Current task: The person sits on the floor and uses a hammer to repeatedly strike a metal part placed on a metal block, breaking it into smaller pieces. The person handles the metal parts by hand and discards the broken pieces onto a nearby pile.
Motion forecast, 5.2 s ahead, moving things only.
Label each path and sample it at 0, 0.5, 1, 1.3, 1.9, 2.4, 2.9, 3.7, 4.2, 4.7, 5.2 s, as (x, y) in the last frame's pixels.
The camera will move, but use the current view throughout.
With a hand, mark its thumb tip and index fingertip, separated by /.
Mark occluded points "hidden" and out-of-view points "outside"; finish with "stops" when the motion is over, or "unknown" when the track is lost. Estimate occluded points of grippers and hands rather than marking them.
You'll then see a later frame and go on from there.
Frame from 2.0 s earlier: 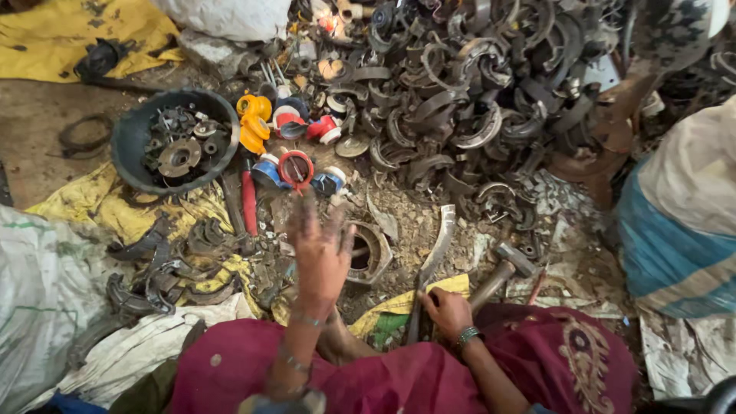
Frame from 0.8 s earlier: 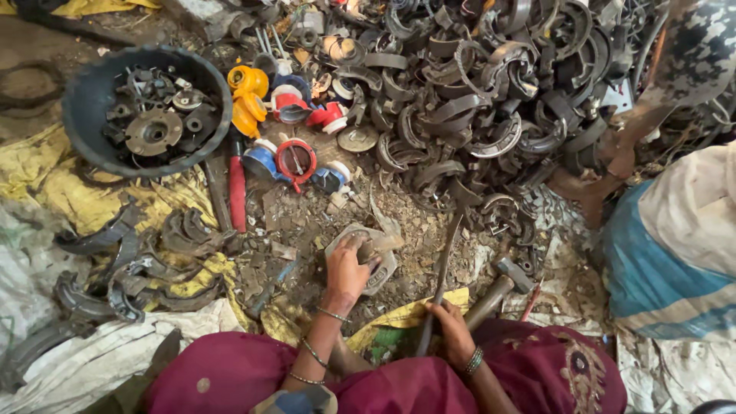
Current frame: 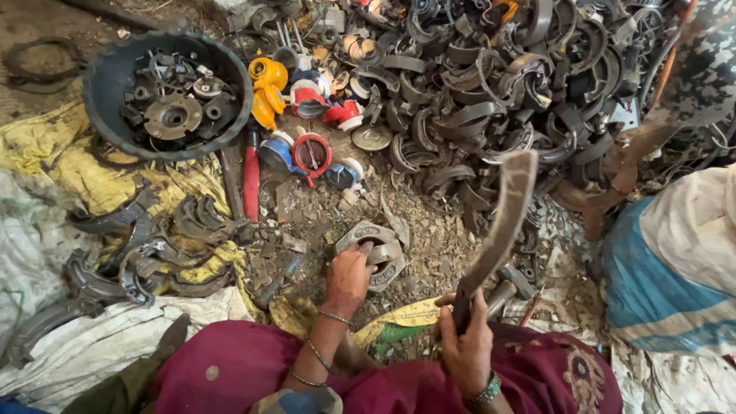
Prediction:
curved metal chopping blade: (492, 253) (512, 240) (476, 229) (406, 265) (420, 267) (410, 264) (408, 260) (561, 220) (470, 231) (448, 252) (441, 256)
left hand: (370, 259)/(370, 244) (375, 270)/(372, 250) (368, 267)/(370, 253) (371, 262)/(371, 255) (369, 262)/(370, 258) (371, 259)/(369, 263) (374, 253)/(370, 262) (372, 268)/(370, 260) (373, 271)/(370, 267) (368, 260)/(372, 259) (367, 268)/(364, 265)
right hand: (447, 313)/(473, 285) (468, 310)/(465, 309) (456, 302)/(462, 296) (418, 307)/(426, 305) (421, 312)/(431, 309) (416, 317)/(424, 312) (421, 307)/(430, 301) (489, 288)/(492, 286) (463, 309)/(469, 307) (442, 313)/(450, 305) (435, 309)/(441, 308)

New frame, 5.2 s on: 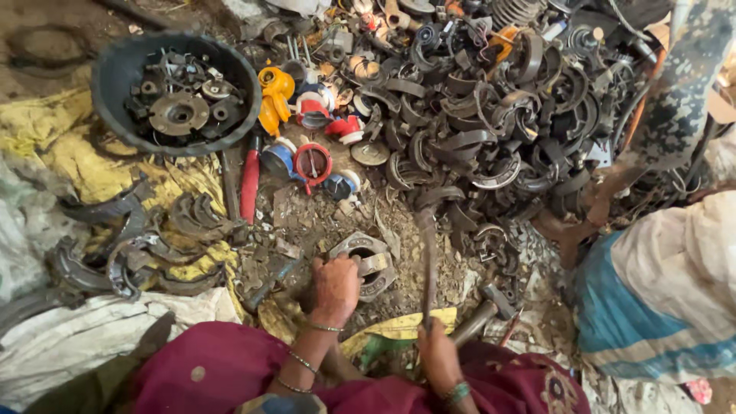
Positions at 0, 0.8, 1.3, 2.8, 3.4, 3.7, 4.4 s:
curved metal chopping blade: (429, 270) (588, 282) (555, 250) (455, 247) (517, 240) (391, 272) (450, 256)
right hand: (420, 322)/(426, 321) (477, 310)/(475, 311) (475, 307)/(480, 302) (444, 320)/(450, 314) (469, 307)/(473, 304) (407, 327)/(415, 318) (437, 326)/(447, 318)

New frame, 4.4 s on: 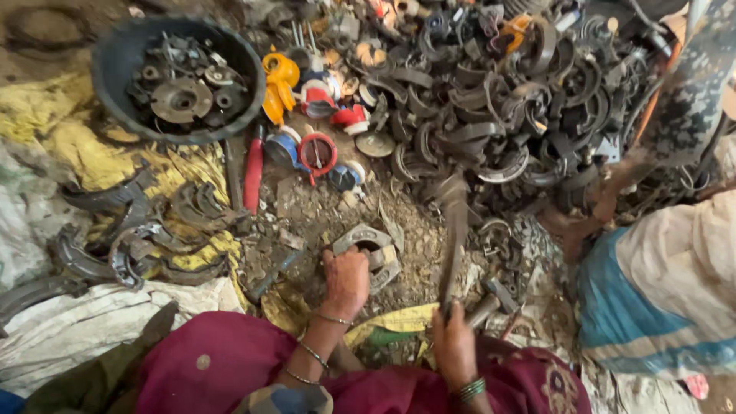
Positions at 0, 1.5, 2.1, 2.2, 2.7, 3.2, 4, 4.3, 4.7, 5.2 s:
curved metal chopping blade: (453, 251) (451, 258) (398, 263) (432, 263) (408, 269) (425, 279) stops
left hand: (363, 262)/(363, 268) (362, 265)/(365, 267) (358, 262)/(360, 268) (359, 266)/(362, 261) (358, 259)/(359, 264) (370, 272)/(377, 242) (384, 249)/(370, 237) (377, 242)/(366, 235) (382, 245)/(372, 242) (382, 246)/(378, 249)
right hand: (439, 320)/(448, 312) (425, 311)/(435, 297) (420, 319)/(426, 304) (424, 315)/(432, 305) (409, 325)/(416, 317) (410, 311)/(419, 308) (411, 313)/(415, 314) stops

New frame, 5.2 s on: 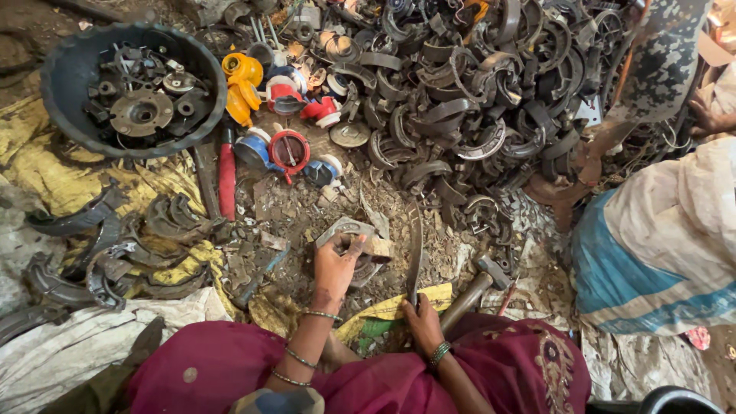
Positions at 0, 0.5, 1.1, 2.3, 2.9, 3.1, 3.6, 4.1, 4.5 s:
curved metal chopping blade: (415, 261) (426, 244) (441, 242) (534, 256) (623, 344) (404, 268) (403, 262) (402, 265) (626, 328)
curved brake shoe with tan lining: (373, 246) (368, 243) (366, 247) (374, 255) (373, 255) (373, 260) (373, 262) (369, 260) (378, 260)
left hand: (363, 237)/(361, 241) (361, 242)/(358, 240) (360, 242)/(357, 245) (362, 250)/(357, 245) (361, 249)/(357, 251) (361, 251)/(357, 251) (371, 251)/(361, 245) (372, 252)/(366, 255) (370, 254)/(364, 258)
right hand: (405, 301)/(410, 301) (418, 310)/(424, 299) (433, 321)/(445, 301) (449, 321)/(459, 314) (465, 315)/(466, 310) (413, 322)/(416, 314) (407, 320)/(414, 305) (420, 321)/(426, 308) (477, 313)/(480, 309)

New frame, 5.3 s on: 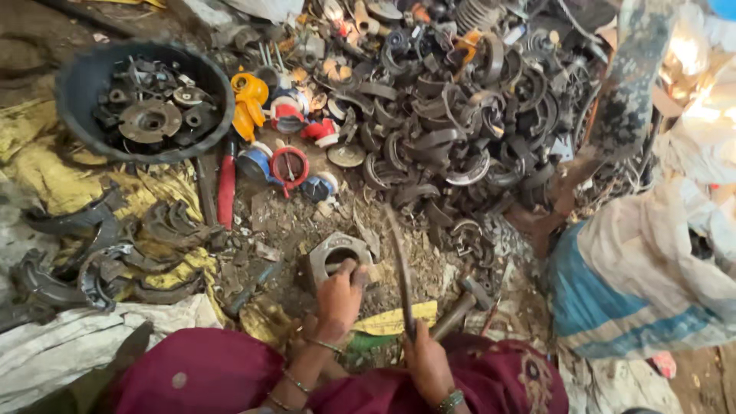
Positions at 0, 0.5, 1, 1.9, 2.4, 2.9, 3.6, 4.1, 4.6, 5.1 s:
curved metal chopping blade: (404, 274) (389, 287) (483, 275) (567, 281) (476, 255) (429, 263) (425, 269) (405, 282) (428, 273) (438, 272)
left hand: (363, 267)/(354, 264) (351, 263)/(344, 265) (351, 263)/(346, 266) (352, 268)/(341, 260) (345, 271)/(339, 269) (349, 276)/(338, 268) (354, 273)/(351, 265) (351, 291)/(348, 281) (365, 301)/(355, 293) (357, 298)/(353, 297)
right hand: (405, 329)/(417, 319) (394, 343)/(401, 341) (423, 322)/(433, 311) (472, 327)/(481, 315) (447, 331)/(452, 323) (423, 338)/(432, 324) (415, 328)/(421, 320) (398, 333)/(402, 325) (404, 323)/(413, 312) (404, 317)/(412, 314)

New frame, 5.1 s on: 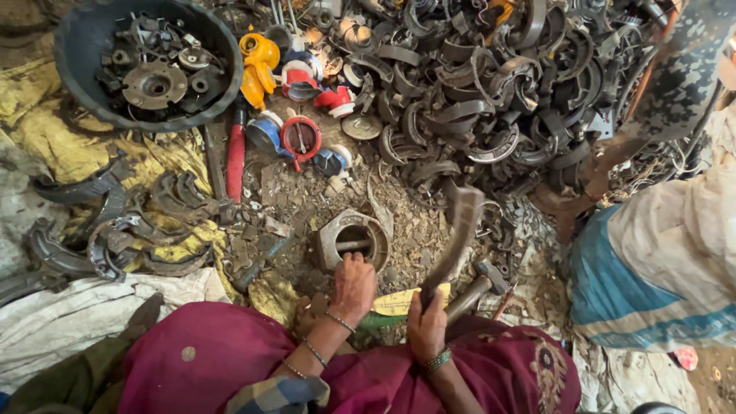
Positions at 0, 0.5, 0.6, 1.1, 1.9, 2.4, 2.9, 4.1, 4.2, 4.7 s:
curved metal chopping blade: (453, 253) (457, 259) (405, 246) (401, 248) (478, 236) (477, 246) (471, 240) (419, 228) (512, 221) (413, 220)
curved brake shoe with tan lining: (379, 245) (380, 245) (377, 243) (373, 244) (372, 245) (376, 243) (377, 243) (337, 223) stops
left hand: (368, 276)/(364, 274) (369, 280)/(365, 277) (369, 281)/(363, 276) (363, 280)/(360, 277) (357, 270)/(355, 268) (368, 274)/(362, 271) (363, 271)/(362, 272) (338, 238)/(334, 239) (337, 238)/(333, 239) (328, 237)/(330, 237)
right hand: (415, 297)/(423, 294) (413, 296)/(419, 291) (397, 295)/(404, 293) (399, 294)/(407, 290) (428, 275)/(434, 272) (421, 282)/(428, 282) (420, 279)/(426, 277) (410, 291)/(415, 286) (448, 277)/(454, 271) (411, 288)/(420, 282)

